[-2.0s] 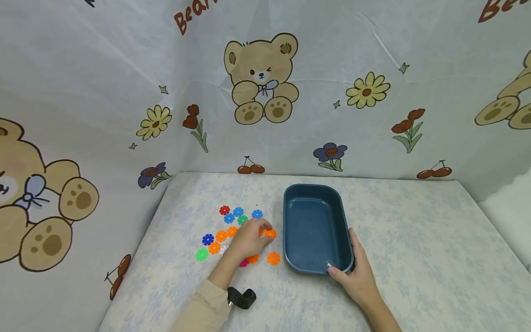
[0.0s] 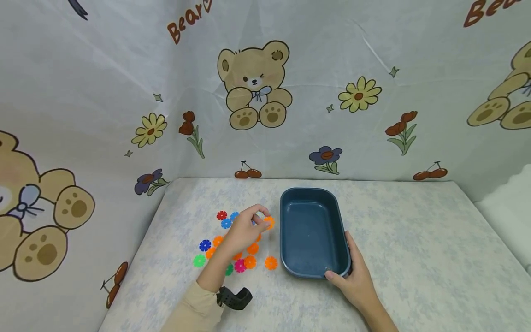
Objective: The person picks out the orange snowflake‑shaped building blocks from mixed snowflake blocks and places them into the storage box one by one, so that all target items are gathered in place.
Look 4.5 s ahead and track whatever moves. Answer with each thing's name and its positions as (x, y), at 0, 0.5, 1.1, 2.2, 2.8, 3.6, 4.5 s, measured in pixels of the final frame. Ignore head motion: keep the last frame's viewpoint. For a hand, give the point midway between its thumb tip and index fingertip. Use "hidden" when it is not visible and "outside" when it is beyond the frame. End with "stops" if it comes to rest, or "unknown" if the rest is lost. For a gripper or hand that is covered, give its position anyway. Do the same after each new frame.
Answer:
orange snowflake block: (269, 222) (315, 206) (319, 208) stops
left hand: (273, 221) (320, 205) (324, 206) (322, 209) (281, 205) (258, 239) (259, 234)

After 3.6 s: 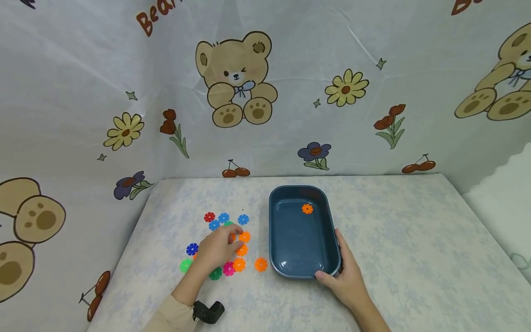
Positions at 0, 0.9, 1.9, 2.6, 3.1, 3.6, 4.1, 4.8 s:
orange snowflake block: (245, 237) (245, 236) (311, 217) (309, 221) stops
left hand: (247, 240) (247, 236) (313, 215) (310, 221) (317, 220) (294, 226) (246, 247) (246, 245)

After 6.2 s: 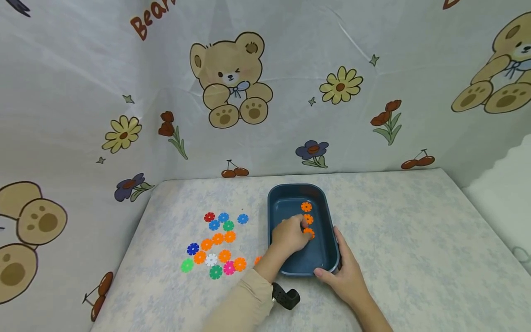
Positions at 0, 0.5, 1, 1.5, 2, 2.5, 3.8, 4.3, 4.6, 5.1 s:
orange snowflake block: (258, 261) (258, 261) (258, 261) (258, 261) (260, 261) (257, 254) (311, 246) (312, 244) (314, 240) (313, 239)
left hand: (313, 234) (313, 233) (286, 223) (264, 261) (265, 265) (261, 253) (316, 249) (316, 245) (315, 242) (296, 238)

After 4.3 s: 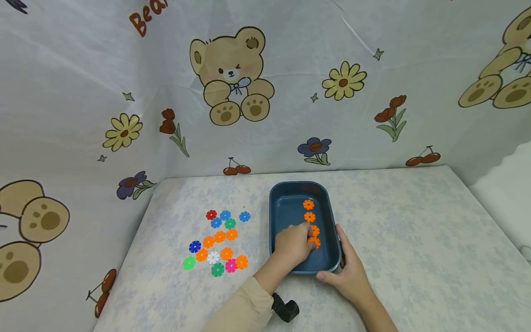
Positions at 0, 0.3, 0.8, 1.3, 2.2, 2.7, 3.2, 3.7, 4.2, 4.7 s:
orange snowflake block: (241, 262) (241, 262) (241, 262) (242, 263) (265, 246) (308, 247) (313, 255) stops
left hand: (318, 244) (318, 240) (298, 236) (248, 268) (273, 249) (316, 250) (320, 257) (322, 253) (260, 228) (236, 236)

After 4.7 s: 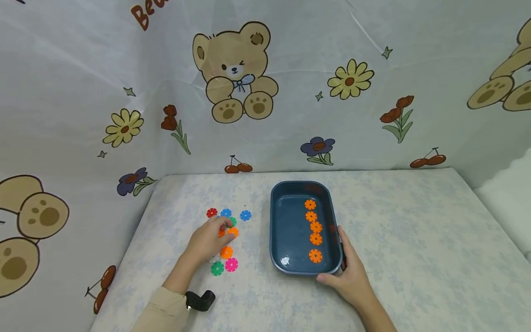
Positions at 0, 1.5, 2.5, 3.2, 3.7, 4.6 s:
orange snowflake block: (233, 232) (289, 201) (297, 207) stops
left hand: (236, 235) (295, 199) (301, 203) (282, 191) (220, 244) (223, 236)

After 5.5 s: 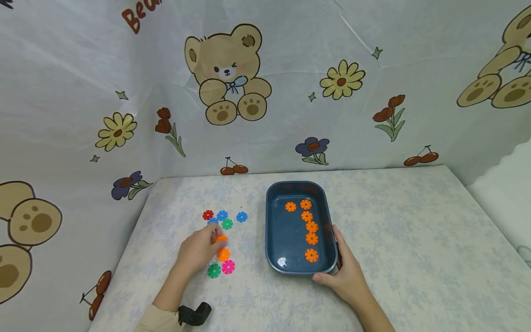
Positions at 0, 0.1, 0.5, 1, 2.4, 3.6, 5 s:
orange snowflake block: (222, 240) (226, 236) (269, 220) (295, 222) stops
orange snowflake block: (223, 255) (223, 255) (223, 255) (223, 255) (223, 255) (224, 252) (295, 229)
left hand: (226, 243) (232, 238) (272, 219) (302, 220) (271, 210) (229, 256) (301, 231)

